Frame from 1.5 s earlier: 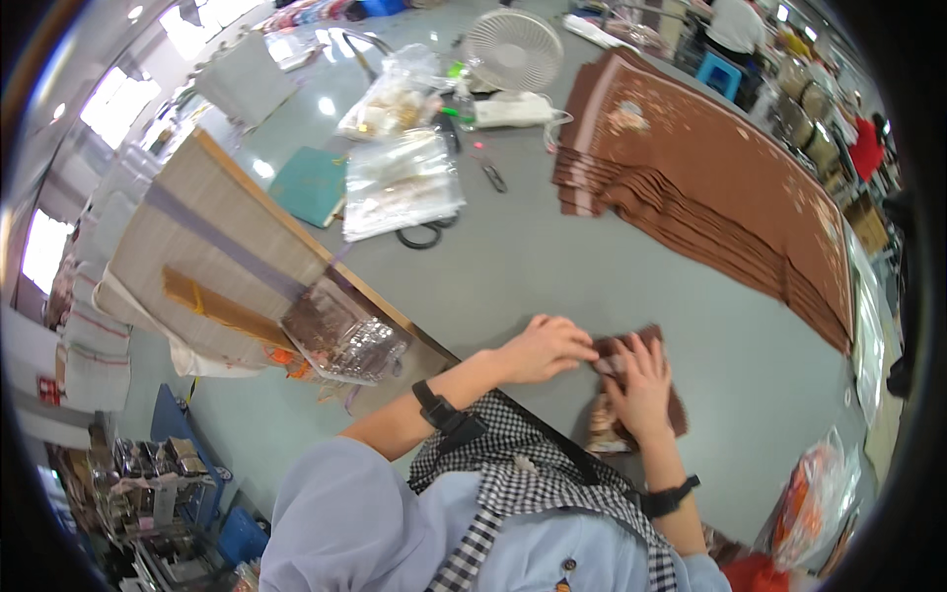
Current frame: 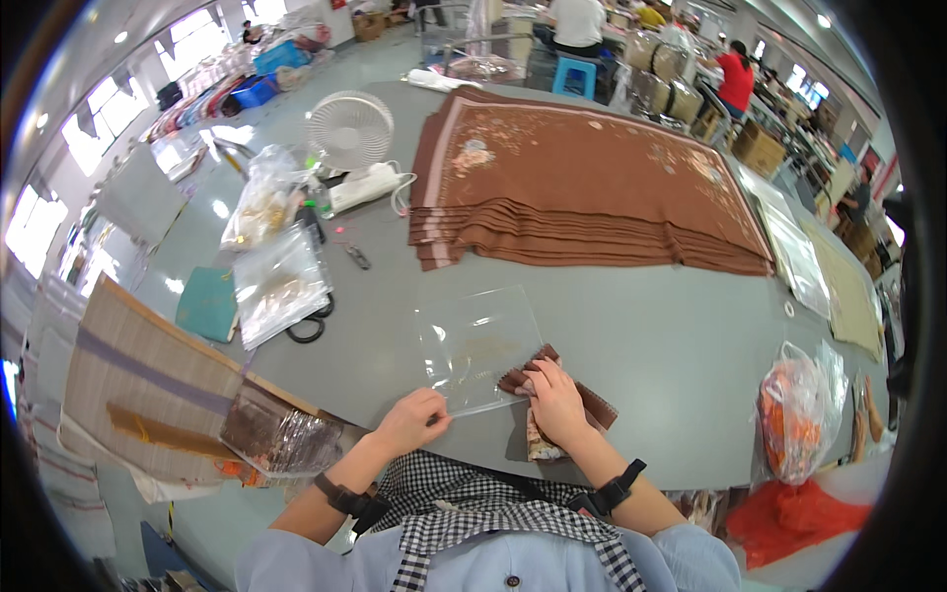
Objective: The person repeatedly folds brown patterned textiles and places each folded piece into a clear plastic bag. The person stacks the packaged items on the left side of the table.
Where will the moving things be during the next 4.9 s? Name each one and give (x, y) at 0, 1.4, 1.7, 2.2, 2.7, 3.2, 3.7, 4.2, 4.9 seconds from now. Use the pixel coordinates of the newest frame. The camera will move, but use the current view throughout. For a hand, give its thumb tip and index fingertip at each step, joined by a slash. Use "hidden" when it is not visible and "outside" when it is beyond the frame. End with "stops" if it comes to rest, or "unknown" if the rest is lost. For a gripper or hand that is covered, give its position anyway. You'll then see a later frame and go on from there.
brown floral textile: (559, 406) (490, 373) (479, 367) (468, 375) (463, 367) (468, 387) (482, 402) (472, 372) (462, 397)
clear plastic bag: (479, 349) (464, 345) (456, 342) (462, 367) (463, 364) (469, 382) (482, 402) (472, 372) (462, 397)
left hand: (451, 416)/(445, 411) (489, 413)/(506, 379) (492, 443)/(508, 427) (531, 468)/(522, 431) (533, 467)/(531, 430) (532, 494)/(531, 455) (511, 407)/(505, 359) (506, 395)/(497, 353) (442, 460)/(445, 470)
right hand: (534, 392)/(529, 371) (493, 419)/(473, 386) (520, 415)/(492, 408) (496, 425)/(476, 408) (494, 422)/(480, 398) (487, 430)/(470, 402) (505, 490)/(485, 442) (482, 483)/(470, 451) (506, 462)/(497, 453)

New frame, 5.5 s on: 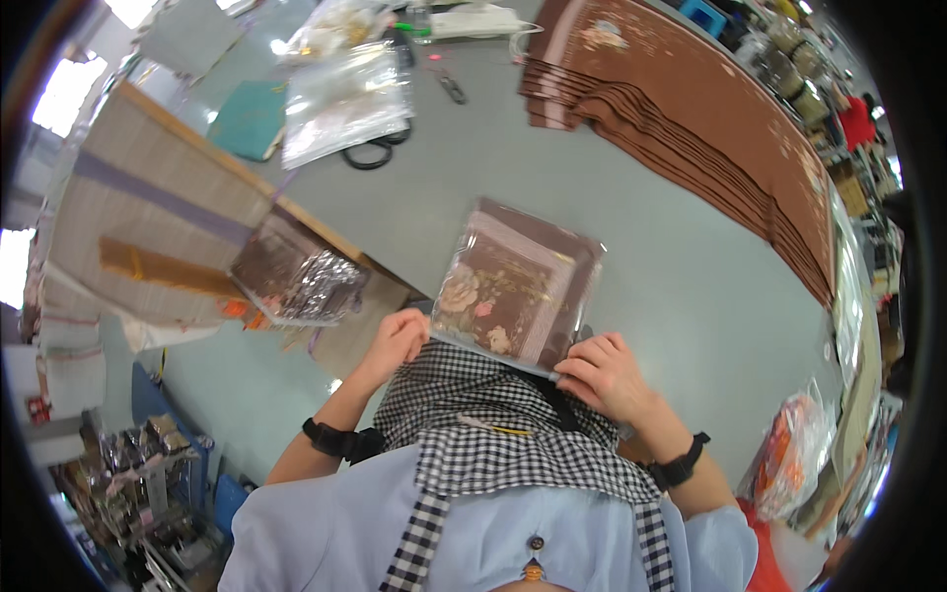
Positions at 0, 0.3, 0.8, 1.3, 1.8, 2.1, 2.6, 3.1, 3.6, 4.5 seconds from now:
brown floral textile: (518, 287) (497, 302) (269, 272) (310, 278) stops
clear plastic bag: (518, 287) (497, 302) (269, 272) (310, 278) stops
brown floral textile: (710, 107) (710, 107) (710, 107) (710, 107) (711, 109) (712, 109) (746, 120) (736, 192) (722, 178) (744, 54)
left hand: (425, 320)/(425, 336) (464, 345)/(475, 330) (278, 304)/(278, 290) (280, 198)/(267, 179) (547, 61)/(543, 59) (551, 46)/(549, 42) (524, 17)/(531, 17) (477, 281)/(479, 285) (519, 207)/(514, 196) unknown
right hand: (575, 376)/(573, 362) (564, 279)/(562, 253) (375, 340)/(334, 253) (653, 540)/(614, 528) (811, 369)/(791, 358) (718, 304)/(710, 295) (700, 263)/(706, 247) (702, 171)/(698, 123) unknown

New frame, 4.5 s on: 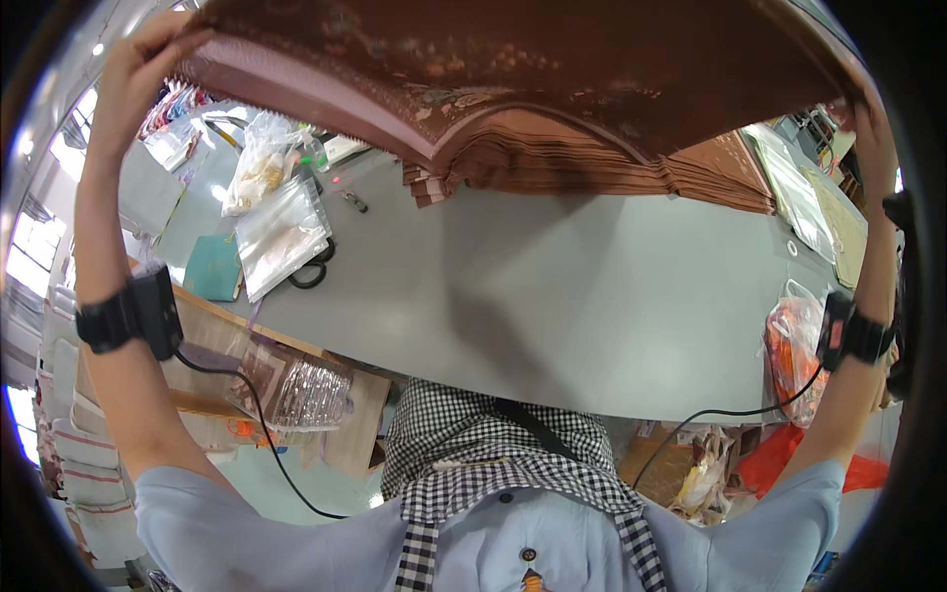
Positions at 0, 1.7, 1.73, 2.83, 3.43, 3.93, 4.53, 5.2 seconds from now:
brown floral textile: (511, 67) (522, 322) (523, 315) (484, 303) (514, 308) (532, 333) (583, 327) (566, 335)
clear plastic bag: hidden hidden hidden hidden hidden hidden (275, 238) (461, 273)
left hand: (187, 41)/(203, 27) (342, 284)/(343, 271) (350, 269)/(350, 255) (391, 329)/(368, 318) (561, 316)/(557, 279) (525, 363)/(516, 320) (349, 271)/(353, 262) (483, 328)/(483, 325)

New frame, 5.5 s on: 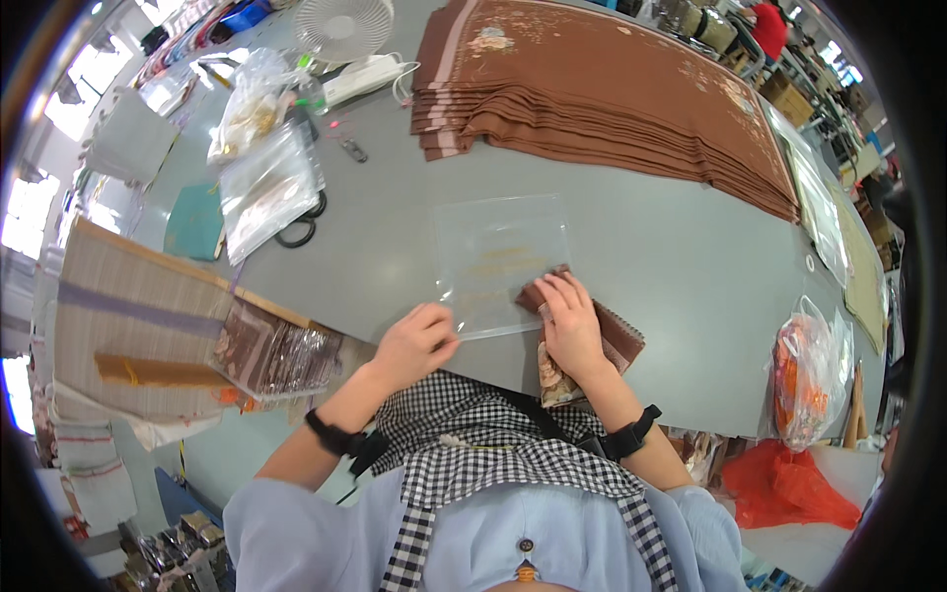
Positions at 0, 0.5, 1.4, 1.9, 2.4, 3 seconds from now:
brown floral textile: (577, 337) (551, 356) (491, 280) (476, 312) (467, 289) (479, 292)
clear plastic bag: (503, 263) (507, 235) (452, 242) (461, 280) (467, 289) (479, 292)
left hand: (464, 341)/(457, 337) (474, 298)/(472, 285) (483, 326)/(507, 291) (518, 410)/(525, 386) (511, 427)/(523, 397) (507, 296)/(497, 247)
right hand: (544, 311)/(538, 282) (512, 336)/(497, 310) (487, 316)/(471, 269) (522, 361)/(500, 350) (481, 358)/(466, 325) (483, 373)/(500, 292)

